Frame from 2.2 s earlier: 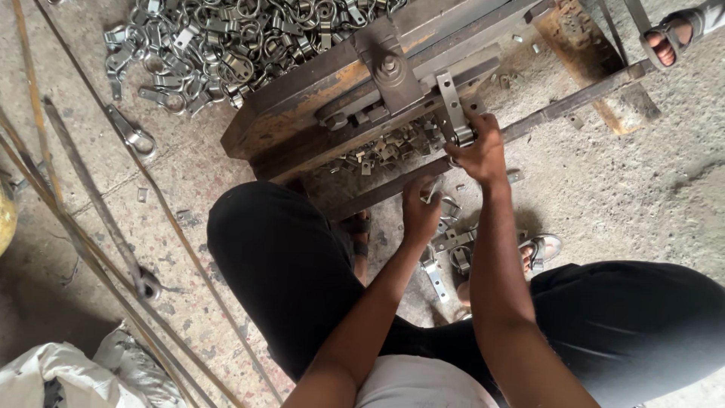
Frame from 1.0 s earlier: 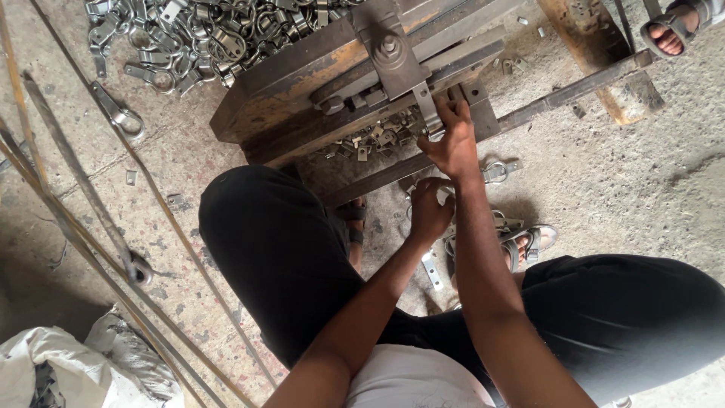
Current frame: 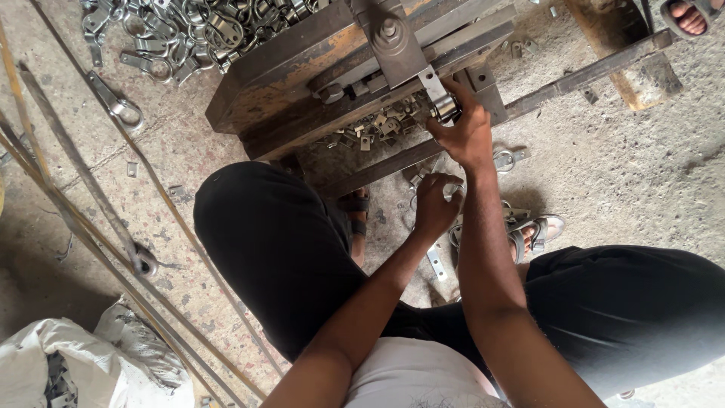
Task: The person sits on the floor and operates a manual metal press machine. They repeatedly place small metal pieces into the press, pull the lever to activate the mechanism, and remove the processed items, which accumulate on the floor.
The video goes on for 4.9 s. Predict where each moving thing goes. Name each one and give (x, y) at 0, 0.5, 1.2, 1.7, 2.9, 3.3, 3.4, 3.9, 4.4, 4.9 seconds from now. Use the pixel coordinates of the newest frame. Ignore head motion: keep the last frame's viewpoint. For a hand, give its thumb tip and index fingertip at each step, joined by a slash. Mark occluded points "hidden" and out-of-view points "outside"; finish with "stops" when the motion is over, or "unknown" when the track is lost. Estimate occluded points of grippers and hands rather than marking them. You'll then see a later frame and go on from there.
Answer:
steel ring clamp with holed strap: (438, 96) (449, 90) (442, 77) (439, 86) (436, 77) (419, 95) (461, 106) (678, 37) hidden hidden
steel ring clamp with holed strap: (451, 189) (451, 193) (449, 190) (451, 188) (440, 175) (434, 173) (435, 173) (440, 181) (439, 178) hidden
left hand: (457, 194)/(459, 183) (459, 197)/(458, 187) (458, 202)/(455, 188) (466, 205)/(464, 184) (466, 206)/(458, 191) (470, 209)/(457, 189) (462, 212)/(457, 192) (456, 228)/(452, 201) (434, 227)/(425, 201) (421, 210)/(419, 183)
right hand: (431, 120)/(445, 81) (450, 122)/(465, 91) (432, 97)/(448, 70) (430, 103)/(444, 70) (426, 94)/(439, 61) (412, 115)/(429, 85) (435, 119)/(450, 105) (643, 104)/(675, 67) (424, 174)/(443, 160) (458, 198)/(464, 180)

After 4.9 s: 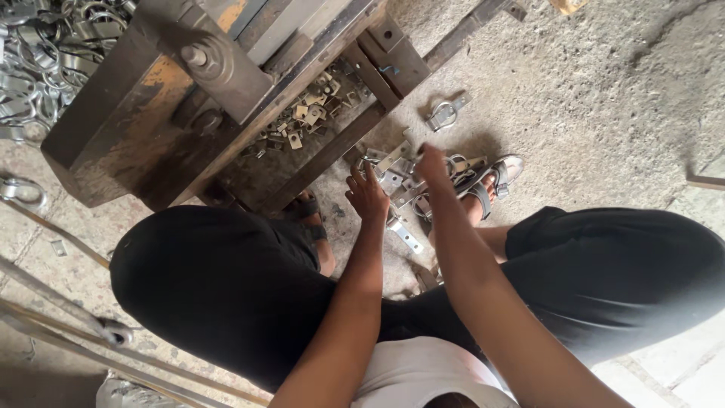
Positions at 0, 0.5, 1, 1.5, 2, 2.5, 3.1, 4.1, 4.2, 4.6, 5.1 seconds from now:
steel ring clamp with holed strap: (446, 111) (448, 109) (450, 130) (446, 151) (401, 176) (360, 150) (420, 140) (361, 139) (368, 145) (346, 53) (343, 55)
steel ring clamp with holed strap: hidden hidden hidden (388, 136) (372, 115) (328, 139) (335, 117) (357, 144) (361, 139) (381, 138) (381, 147)
steel ring clamp with holed strap: hidden hidden hidden hidden hidden hidden hidden (338, 160) (342, 156) (354, 170) (353, 173)
left hand: (377, 184)/(366, 159) (378, 197)/(369, 154) (384, 205)/(367, 178) (406, 170)/(394, 137) (398, 148)/(392, 136) (358, 136)/(342, 133) (357, 153)/(317, 120) (399, 138)/(395, 143) (402, 140)/(393, 160) (402, 135)/(395, 146) (403, 146)/(391, 156)
right hand: (410, 162)/(411, 139) (434, 119)/(454, 94) (432, 135)/(439, 127) (418, 126)/(450, 110) (371, 119)/(363, 123) (339, 127)/(342, 130) (413, 117)/(421, 95) (379, 104)/(371, 120) (363, 118)/(359, 120) (358, 83)/(374, 45) (357, 84)/(363, 40)

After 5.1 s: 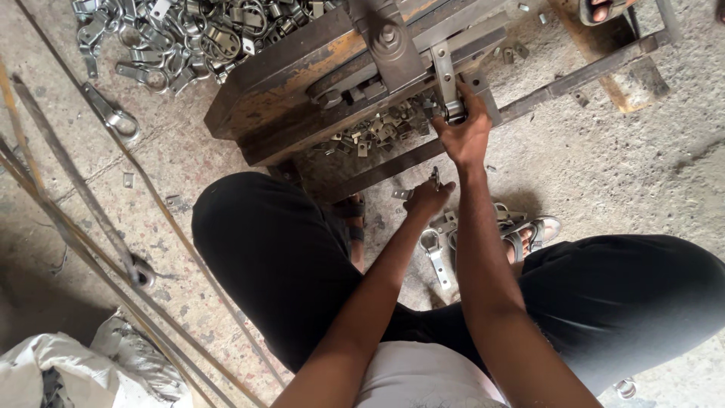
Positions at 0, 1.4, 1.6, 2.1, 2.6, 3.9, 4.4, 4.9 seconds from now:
steel ring clamp with holed strap: (447, 86) (428, 100) (456, 83) (439, 76) (429, 90) (520, 106) hidden hidden
steel ring clamp with holed strap: (435, 179) (427, 182) (426, 180) (427, 175) (427, 177) (454, 166) (508, 103) (440, 82)
steel ring clamp with holed strap: (403, 195) (399, 198) (398, 197) (399, 194) (399, 195) (417, 181) (422, 171) (406, 183)
left hand: (456, 183)/(440, 190) (450, 184)/(430, 186) (448, 179)/(431, 184) (440, 170)/(443, 188) (441, 174)/(440, 188) (463, 175)/(462, 170) (467, 173)/(443, 144) (455, 175)/(433, 154)
right hand: (441, 117)/(458, 83) (423, 125)/(442, 91) (446, 113)/(468, 93) (426, 97)/(446, 74) (422, 102)/(436, 71) (541, 86)/(521, 95) (478, 102)/(534, 70) (426, 109)/(448, 60)

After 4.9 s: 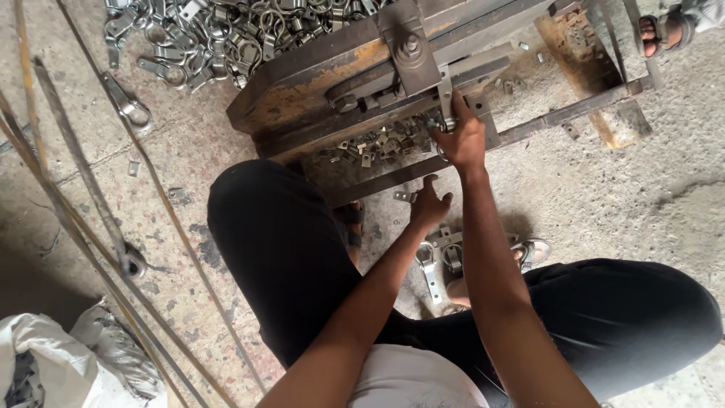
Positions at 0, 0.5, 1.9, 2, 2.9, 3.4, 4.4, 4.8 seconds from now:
steel ring clamp with holed strap: (446, 104) (433, 119) (451, 110) (466, 101) (431, 108) stops
left hand: (453, 194)/(434, 172) (454, 201)/(439, 182) (449, 202)/(435, 188) (449, 202)/(435, 188) (457, 206)/(442, 194) (466, 204)/(443, 196) (459, 204)/(445, 196) (451, 202)/(442, 193)
right hand: (431, 127)/(455, 85) (424, 135)/(439, 91) (445, 135)/(462, 114) (458, 129)/(478, 109) (417, 120)/(437, 96) (418, 122)/(437, 94) (423, 114)/(441, 87) (416, 121)/(435, 90)

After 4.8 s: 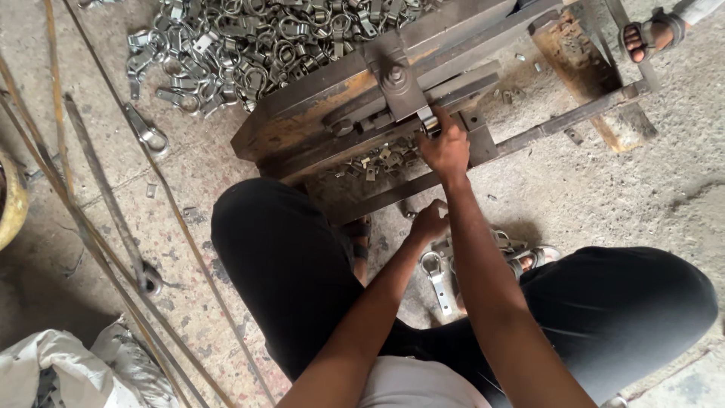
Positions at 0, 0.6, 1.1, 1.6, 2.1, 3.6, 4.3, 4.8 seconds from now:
steel ring clamp with holed strap: (429, 121) (428, 187) (579, 103) hidden hidden hidden hidden hidden
steel ring clamp with holed strap: hidden hidden hidden (469, 204) (526, 133) (426, 140) (456, 114) (427, 133)
steel ring clamp with holed strap: (409, 212) (417, 216) (420, 218) (451, 193) (437, 194) (437, 228) (441, 183) (433, 195)
left hand: (457, 212)/(448, 203) (478, 213)/(465, 210) (458, 217)/(464, 211) (470, 197)/(479, 189) (443, 189)/(436, 179) (451, 241)/(435, 220) (452, 207)/(442, 200) (449, 200)/(433, 198)
right hand: (417, 134)/(434, 103) (419, 186)/(416, 172) (574, 120)/(595, 102) (475, 175)/(462, 200) (511, 157)/(518, 138) (418, 164)/(434, 132) (442, 127)/(462, 113) (412, 143)/(429, 122)

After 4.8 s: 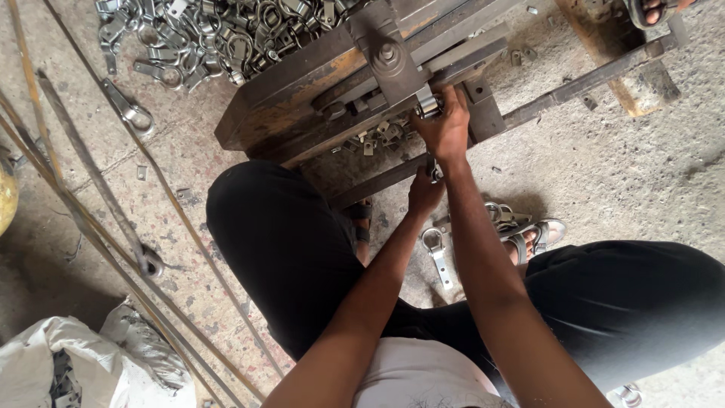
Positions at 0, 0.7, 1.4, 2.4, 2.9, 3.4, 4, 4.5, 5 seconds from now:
steel ring clamp with holed strap: (434, 168) (435, 169) (469, 131) (429, 108) (429, 104) (466, 86) (441, 85) (426, 103) (428, 103)
left hand: (451, 173)/(434, 170) (454, 171)/(437, 168) (485, 155)/(470, 139) (437, 130)/(430, 112) (439, 124)/(436, 115) (462, 134)/(444, 108) (444, 119)/(436, 109) (428, 124)/(417, 117) (437, 123)/(422, 114)
right hand: (411, 113)/(430, 89) (421, 110)/(439, 85) (568, 84)/(569, 66) (430, 123)/(436, 97) (431, 119)/(440, 90) (467, 106)/(473, 95) (448, 96)/(451, 80) (431, 103)/(432, 87) (438, 95)/(432, 87)

